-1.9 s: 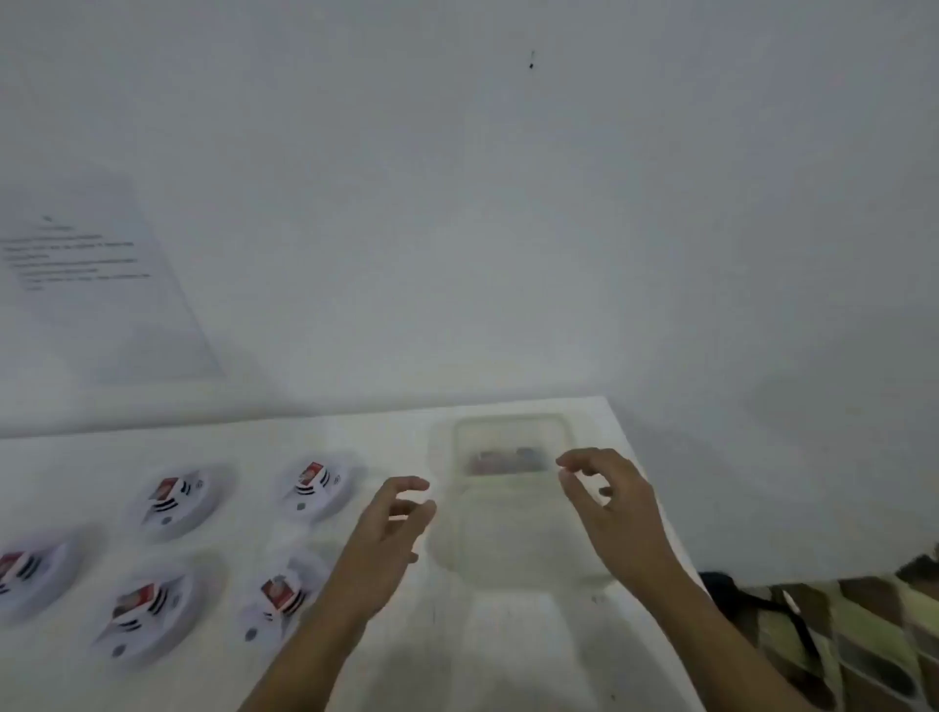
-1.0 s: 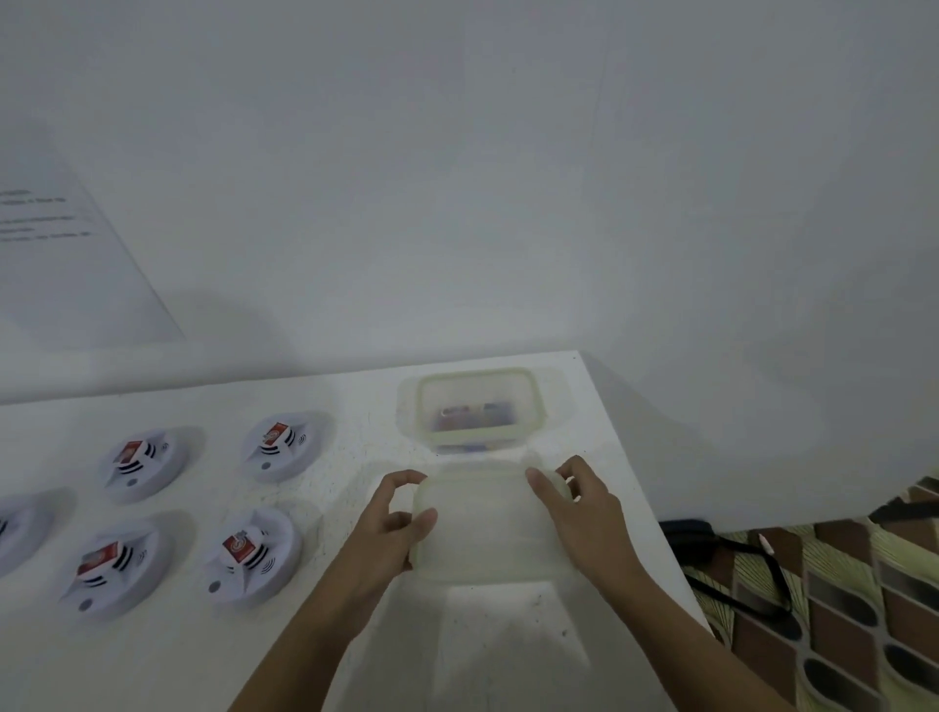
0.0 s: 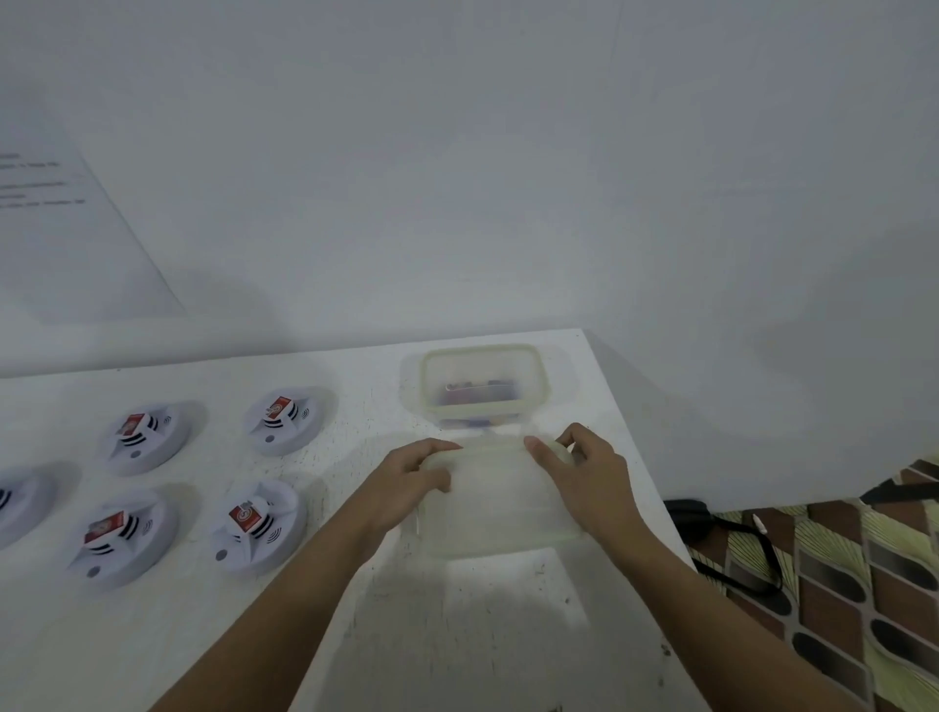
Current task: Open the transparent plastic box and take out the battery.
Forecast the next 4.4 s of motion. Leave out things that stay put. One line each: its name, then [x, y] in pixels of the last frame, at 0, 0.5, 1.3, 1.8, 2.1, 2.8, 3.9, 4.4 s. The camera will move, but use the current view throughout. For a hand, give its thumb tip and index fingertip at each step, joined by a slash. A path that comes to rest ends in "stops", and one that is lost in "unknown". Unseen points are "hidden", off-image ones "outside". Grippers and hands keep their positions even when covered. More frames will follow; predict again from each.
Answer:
clear lid with green rim: [496, 496] [493, 524] [494, 526] [495, 526] [497, 527] [498, 526] [481, 514] [488, 504]
clear plastic box: [496, 518] [492, 542] [494, 547] [495, 548] [497, 546] [498, 547] [485, 538] [488, 531]
left hand: [450, 480]/[469, 457] [473, 490]/[462, 502] [483, 489]/[473, 501] [480, 488]/[456, 484] [480, 486]/[451, 482] [478, 489]/[444, 485] [429, 515]/[408, 494] [417, 478]/[409, 476]
right hand: [532, 436]/[564, 464] [529, 434]/[552, 442] [501, 456]/[531, 481] [500, 454]/[532, 478] [497, 455]/[521, 473] [499, 454]/[549, 459] [532, 467]/[569, 474] [557, 456]/[583, 477]

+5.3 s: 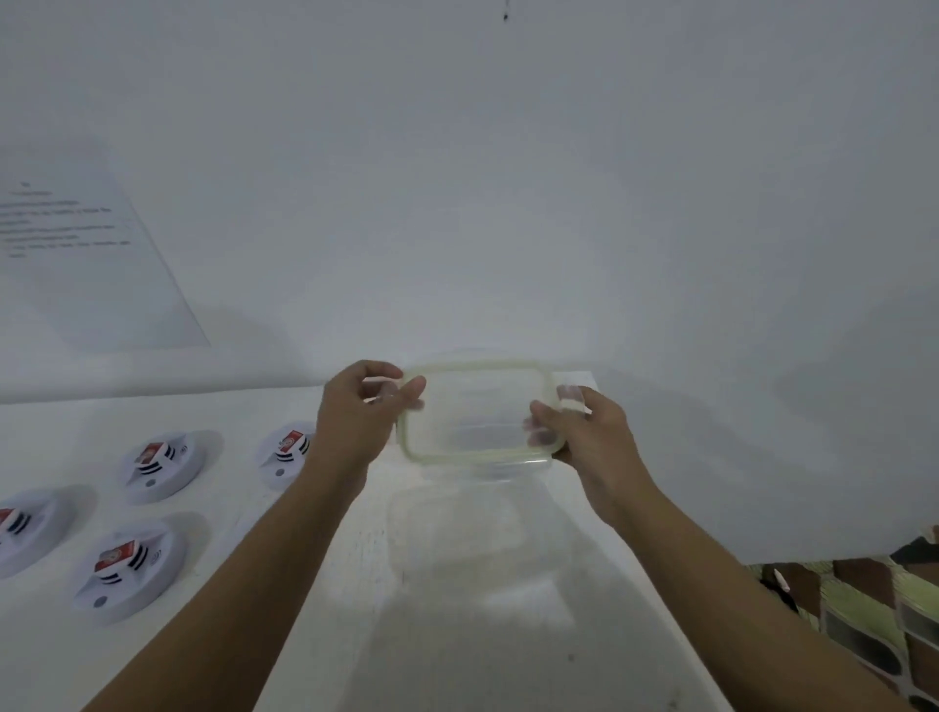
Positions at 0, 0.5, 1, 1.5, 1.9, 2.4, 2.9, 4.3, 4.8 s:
clear lid with green rim: [480, 413] [485, 353] [489, 392] [473, 352] [475, 400] [478, 409] stops
clear lid with green rim: [489, 426] [489, 426] [489, 426] [489, 426] [489, 426] [489, 426] [496, 477] [491, 478] [491, 488]
clear plastic box of batteries: [489, 439] [489, 439] [489, 439] [489, 439] [489, 439] [489, 439] [495, 492] [488, 491] [488, 501]
left hand: [424, 382]/[405, 380] [439, 338]/[437, 356] [434, 376]/[435, 390] [426, 360]/[418, 353] [414, 426]/[428, 410] [423, 407]/[429, 417] [450, 469]/[443, 468] [456, 449]/[425, 476] [484, 464]/[477, 479]
right hand: [535, 405]/[540, 402] [533, 337]/[538, 351] [537, 377]/[530, 385] [528, 352]/[522, 348] [556, 410]/[521, 396] [540, 394]/[533, 399] [525, 441]/[544, 468] [526, 459]/[557, 451] [519, 463]/[540, 479]

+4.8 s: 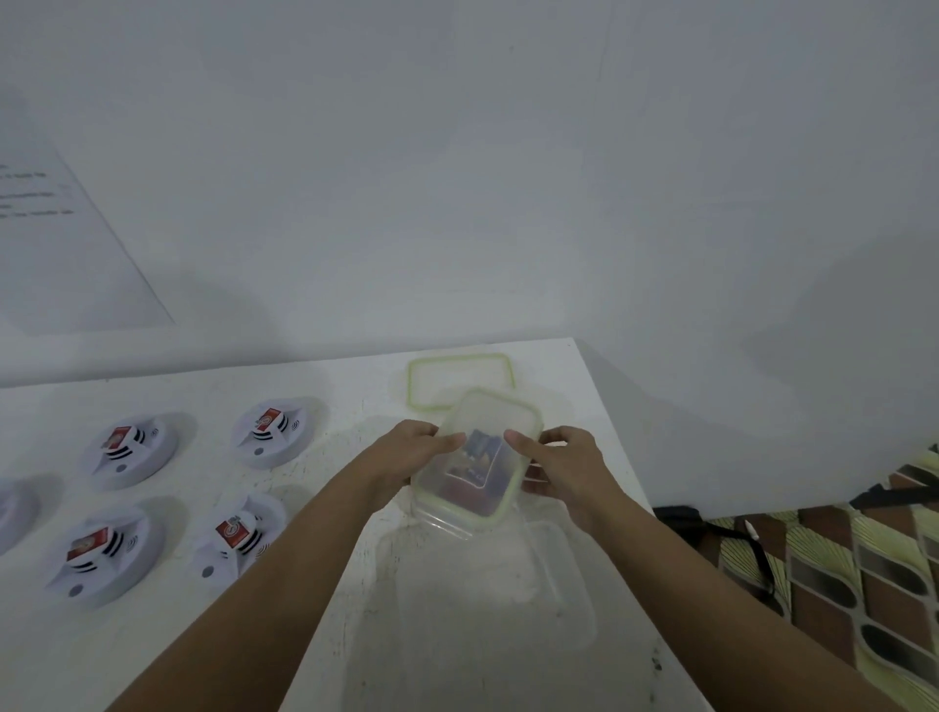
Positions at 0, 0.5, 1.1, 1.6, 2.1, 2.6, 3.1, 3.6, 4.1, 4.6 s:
clear lid with green rim: [477, 458] [475, 458] [468, 457] [470, 461] [469, 460] [450, 366] [459, 348] [461, 354] [459, 374] [460, 378]
left hand: [469, 435]/[462, 450] [466, 450]/[465, 457] [457, 449]/[415, 433] [459, 439]/[442, 427] [449, 466]/[420, 431] [424, 363]/[420, 307] [429, 371]/[424, 351] [425, 367]/[411, 350] [428, 408]/[414, 388] [433, 444]/[426, 449]
right hand: [504, 433]/[525, 447] [502, 438]/[522, 446] [490, 432]/[505, 437] [493, 425]/[532, 434] [494, 425]/[528, 427] [515, 320]/[501, 349] [506, 343]/[492, 327] [501, 346]/[514, 330] [502, 384]/[506, 361] [498, 408]/[491, 397]

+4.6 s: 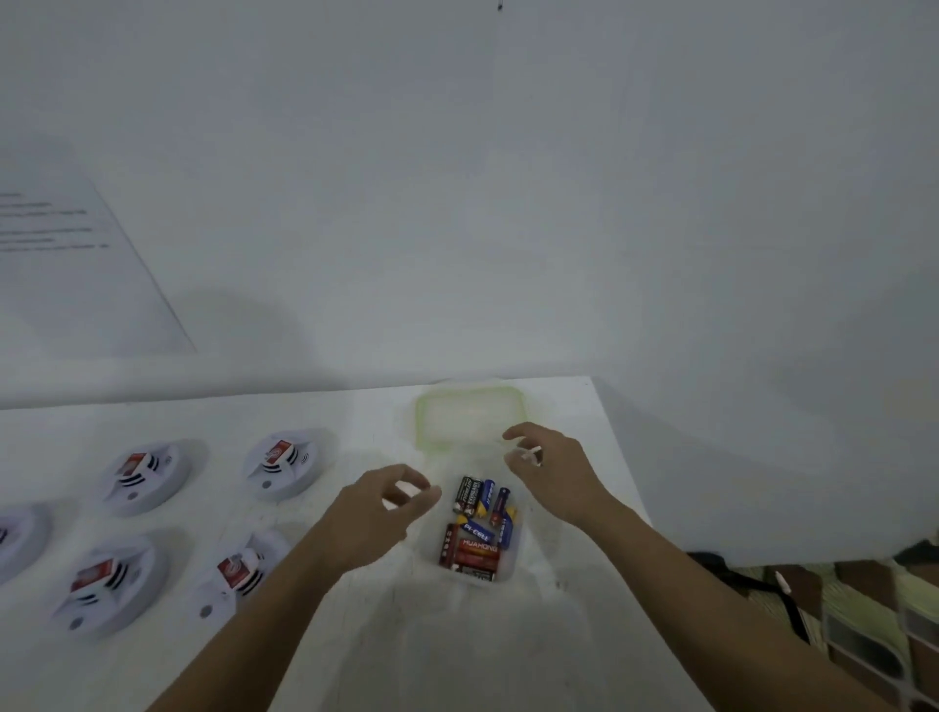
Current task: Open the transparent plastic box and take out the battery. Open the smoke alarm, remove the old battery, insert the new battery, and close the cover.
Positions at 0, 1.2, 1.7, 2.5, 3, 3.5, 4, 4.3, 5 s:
clear plastic box: [491, 653] [491, 653] [491, 653] [490, 592] [468, 601] stops
clear plastic box of batteries: [478, 524] [470, 509] [474, 501] stops
white round smoke alarm: [242, 575] [242, 575] [242, 575] [242, 575] [242, 575] [242, 575] [231, 553] [214, 529] [251, 507]
white smoke alarm cover plate: hidden hidden hidden hidden hidden hidden hidden [188, 539] [215, 515]
left hand: [440, 488]/[433, 493] [421, 511]/[408, 477] [436, 626]/[433, 592] [425, 542]/[432, 520] [372, 512]/[375, 514] [255, 610]/[264, 539] [234, 576]/[256, 513] [190, 505]/[235, 468] [249, 599]/[237, 442]
right hand: [509, 451]/[502, 439] [518, 510]/[528, 465] [520, 619]/[518, 532] [515, 547]/[535, 526] [474, 509]/[481, 501] [299, 523]/[300, 507] [282, 538]/[258, 525] [235, 535]/[256, 467] [271, 475]/[290, 446]

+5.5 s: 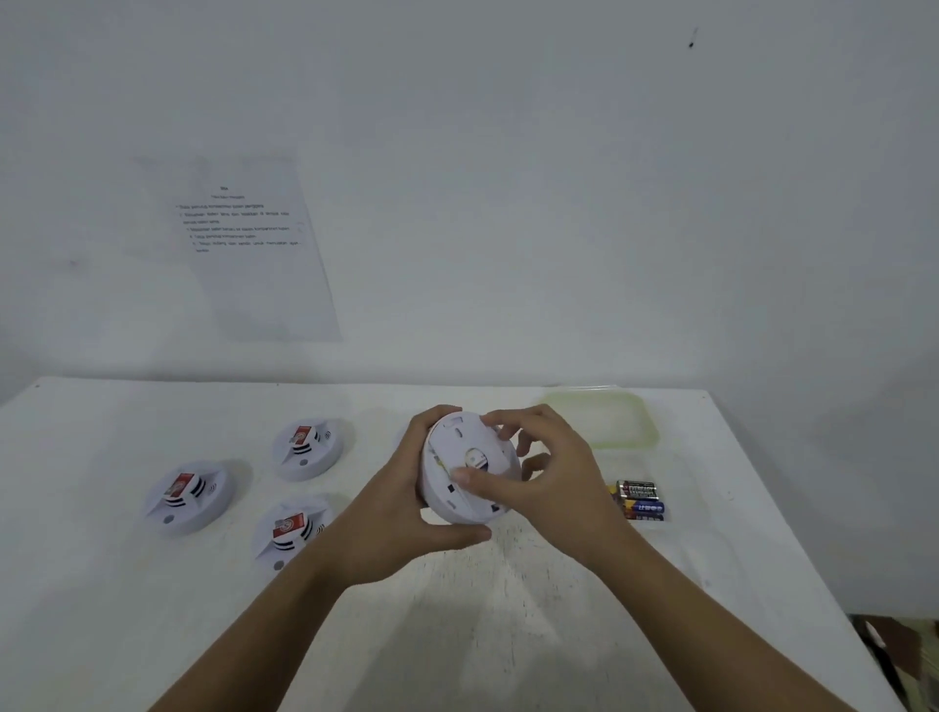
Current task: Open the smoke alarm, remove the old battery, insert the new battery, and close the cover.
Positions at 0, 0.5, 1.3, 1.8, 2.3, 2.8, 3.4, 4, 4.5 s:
white round smoke alarm: [468, 468] [468, 474] [478, 472] [461, 471] [414, 484] [385, 493] [474, 479] [599, 481] [643, 510]
white smoke alarm cover plate: [474, 464] [473, 469] [484, 466] [469, 467] [496, 445] [468, 571] [494, 599] stops
red AA battery: hidden hidden hidden hidden [434, 506] [405, 516] [499, 501] [630, 501] [676, 533]
left hand: [493, 531]/[470, 414] [484, 539]/[475, 428] [489, 532]/[485, 425] [477, 528]/[470, 424] [433, 545]/[417, 439] [404, 561]/[390, 449] [496, 547]/[473, 432] [622, 542]/[594, 435] [669, 568]/[636, 465]
right hand: [459, 471]/[481, 422] [451, 482]/[476, 432] [462, 489]/[476, 430] [447, 491]/[466, 433] [493, 438]/[489, 404] [474, 591]/[470, 533] [517, 493]/[516, 484] [605, 507]/[624, 489] [660, 548]/[651, 518]

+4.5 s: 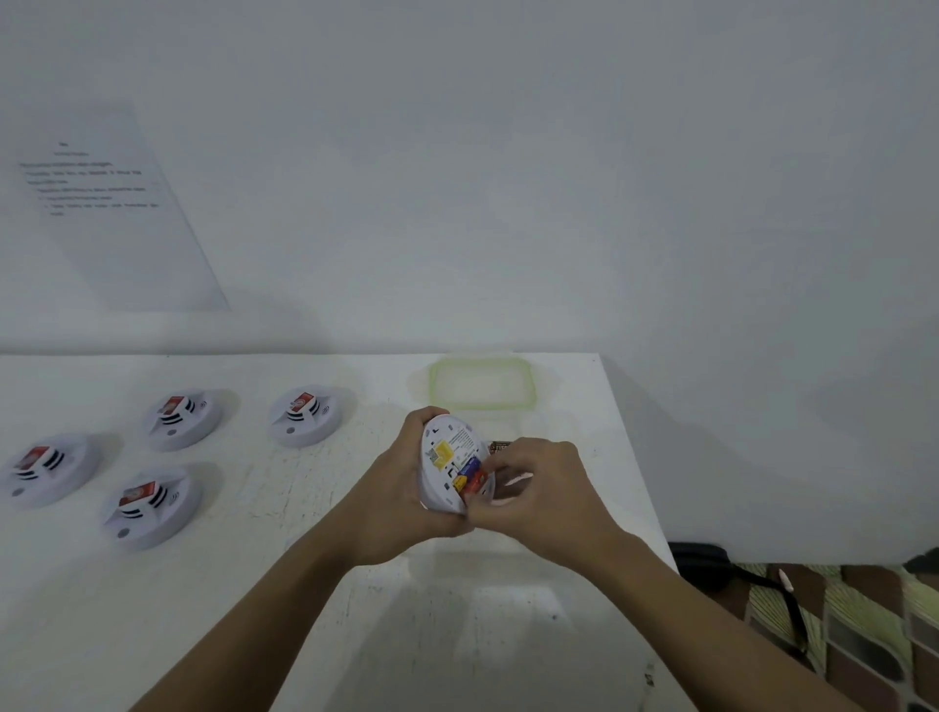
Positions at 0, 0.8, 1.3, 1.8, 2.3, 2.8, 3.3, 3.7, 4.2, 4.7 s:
white round smoke alarm: [455, 464] [455, 466] [447, 451] [456, 452] [435, 460] [413, 465] [436, 466] [443, 460] stops
red AA battery: [474, 484] [465, 487] [464, 463] [476, 464] [462, 470] [469, 526] [445, 543] stops
left hand: [477, 519]/[459, 422] [475, 523]/[468, 418] [470, 507]/[446, 406] [478, 505]/[458, 409] [460, 514]/[436, 417] [436, 525]/[415, 422] [460, 523]/[440, 417] [465, 513]/[447, 418] [464, 524]/[455, 427] [467, 517]/[457, 420]
right hand: [465, 499]/[472, 472] [486, 486]/[487, 482] [479, 471]/[481, 458] [486, 446]/[491, 458] [472, 454]/[488, 455] [472, 499]/[478, 510] [449, 476]/[465, 460] [444, 480]/[468, 458] [457, 483]/[466, 467] [449, 489]/[468, 459]

